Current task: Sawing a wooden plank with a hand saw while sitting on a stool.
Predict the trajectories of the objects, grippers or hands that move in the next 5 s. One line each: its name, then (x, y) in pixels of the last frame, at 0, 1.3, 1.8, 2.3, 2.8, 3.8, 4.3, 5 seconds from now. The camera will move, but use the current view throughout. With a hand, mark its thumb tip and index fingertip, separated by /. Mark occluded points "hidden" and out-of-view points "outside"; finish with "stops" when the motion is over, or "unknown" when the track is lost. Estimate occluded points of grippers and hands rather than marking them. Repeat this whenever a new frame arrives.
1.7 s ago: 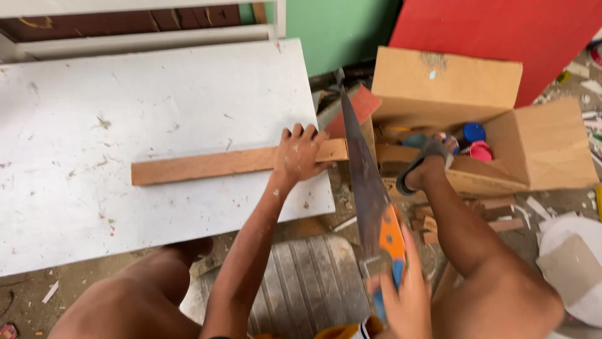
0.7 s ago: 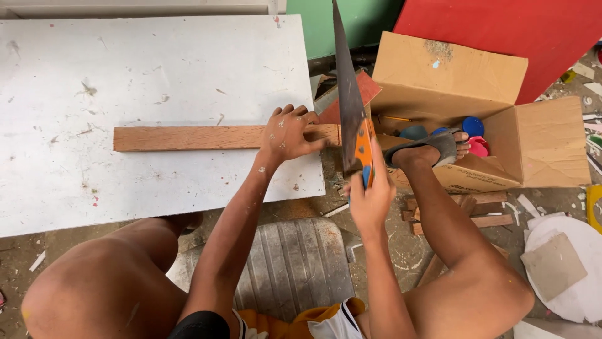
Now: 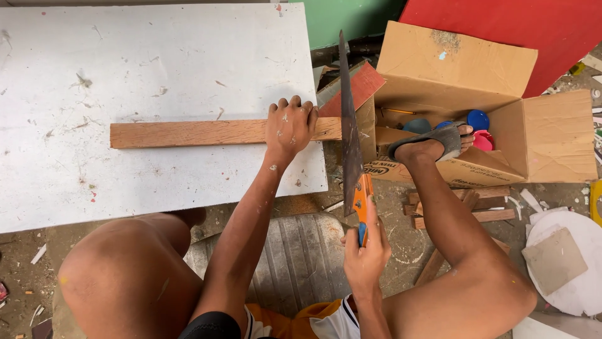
hand saw with orange and blue handle: (352, 160) (362, 196) (366, 220) (369, 225) (360, 191) (349, 122) (347, 129) (358, 212)
left hand: (312, 109)/(307, 114) (311, 105)/(306, 117) (322, 110)/(319, 110) (327, 116)/(323, 114) (324, 115)/(322, 118) (331, 121)/(325, 116) (331, 119)/(327, 117) (328, 114)/(326, 117)
right hand: (360, 229)/(370, 202) (375, 272)/(386, 242) (384, 291)/(392, 263) (396, 293)/(398, 261) (377, 267)/(389, 245) (362, 179)/(370, 146) (351, 179)/(358, 142) (363, 265)/(379, 232)

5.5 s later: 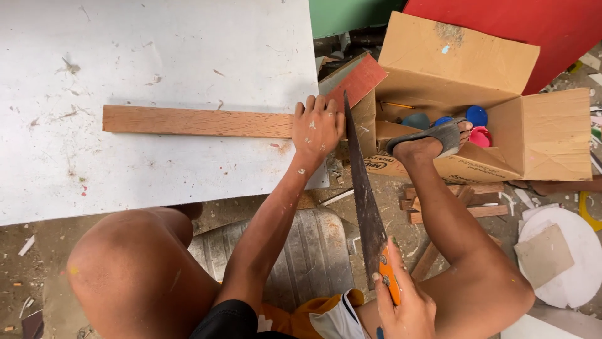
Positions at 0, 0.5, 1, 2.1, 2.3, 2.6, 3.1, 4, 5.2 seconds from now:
long wooden plank: (226, 123) (226, 133) stops
hand saw with orange and blue handle: (370, 218) (352, 143) (364, 207) (361, 168) (365, 169) (372, 164) (359, 169) (362, 133) (362, 206)
right hand: (382, 278)/(392, 241) (356, 194)/(366, 157) (371, 263)/(383, 234) (367, 219)/(380, 182) (373, 218)/(387, 175) (386, 205)/(391, 160) (360, 220)/(374, 184) (365, 182)/(379, 151) (364, 258)/(373, 223)

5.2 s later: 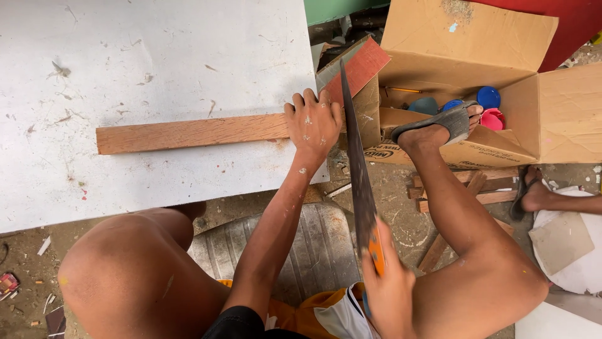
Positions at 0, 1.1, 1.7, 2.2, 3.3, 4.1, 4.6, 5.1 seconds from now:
hand saw with orange and blue handle: (364, 200) (367, 217) (353, 98) (371, 244) (373, 238) (352, 127) (369, 230) (347, 113)
left hand: (326, 103)/(323, 109) (332, 105)/(326, 106) (333, 107)/(325, 108) (328, 105)/(326, 117) (328, 110)/(322, 112) (328, 114)/(321, 115) (324, 109)/(322, 123) (328, 114)/(322, 116)
right hand: (367, 253)/(376, 217) (368, 272)/(381, 239) (365, 136)/(372, 98) (373, 296)/(391, 268) (382, 241)/(384, 228) (358, 178)/(368, 138) (376, 281)/(385, 245) (356, 150)/(362, 113)

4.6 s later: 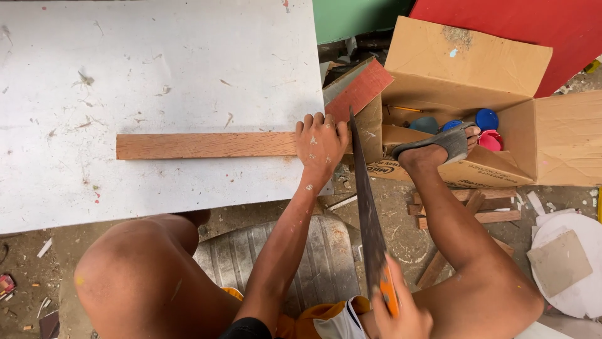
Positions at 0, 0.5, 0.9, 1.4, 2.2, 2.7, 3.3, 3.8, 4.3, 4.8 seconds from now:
hand saw with orange and blue handle: (373, 240) (357, 128) (364, 127) (357, 120) (365, 97) (368, 104) (362, 124) (395, 179) (356, 125) (354, 112)
left hand: (333, 123)/(331, 135) (336, 128)/(331, 129) (335, 133)/(322, 128) (290, 157)/(292, 128) (285, 125)/(292, 121) (284, 139)/(283, 118) (286, 154)/(283, 129) (284, 150)/(296, 118) (285, 146)/(287, 121) (325, 116)/(320, 109)
right hand: (380, 291)/(389, 255) (363, 162)/(370, 128) (370, 165)/(375, 113) (368, 156)/(373, 110) (381, 118)/(391, 79) (379, 127)/(393, 89) (374, 149)/(378, 111) (427, 196)/(406, 156) (361, 154)/(386, 100) (366, 164)/(382, 117)

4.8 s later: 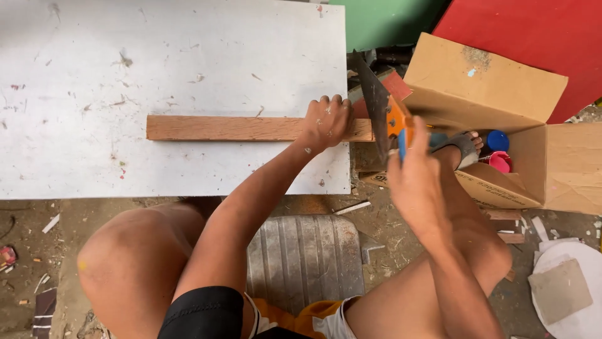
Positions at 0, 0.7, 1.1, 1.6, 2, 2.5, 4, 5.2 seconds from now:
long wooden plank: (262, 129) (259, 131) (258, 134) (264, 142) (265, 135) stops
hand saw with orange and blue handle: (384, 113) (385, 106) (415, 133) (434, 159) (383, 107) (389, 121) (379, 109) (407, 238)
left hand: (346, 120)/(341, 112) (342, 114)/(336, 118) (342, 115)/(338, 120) (352, 119)/(342, 118) (347, 127)/(343, 118) (345, 122)/(340, 118) (343, 126)/(343, 119) (334, 119)/(339, 126)
right hand: (390, 162)/(409, 120) (409, 123)/(418, 99) (462, 154)/(459, 124) (482, 197)/(486, 158) (403, 120)/(411, 98) (404, 154)/(417, 121) (400, 146)/(408, 119) (455, 308)/(428, 319)

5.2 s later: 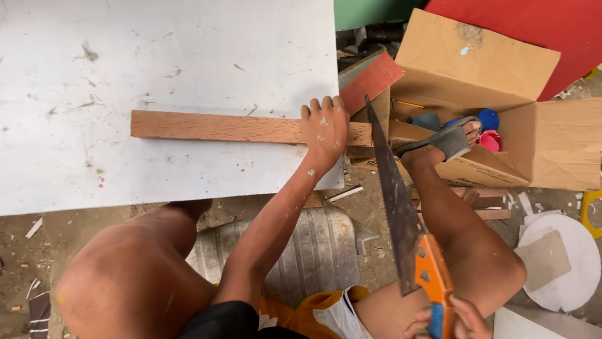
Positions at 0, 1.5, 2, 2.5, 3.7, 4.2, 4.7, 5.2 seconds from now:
hand saw with orange and blue handle: (407, 231) hidden (384, 108) (444, 163) (448, 165) (395, 118) (454, 156) (479, 169)
left hand: (330, 111)/(335, 118) (360, 107)/(350, 118) (358, 115)/(352, 117) (356, 108)/(350, 115) stops

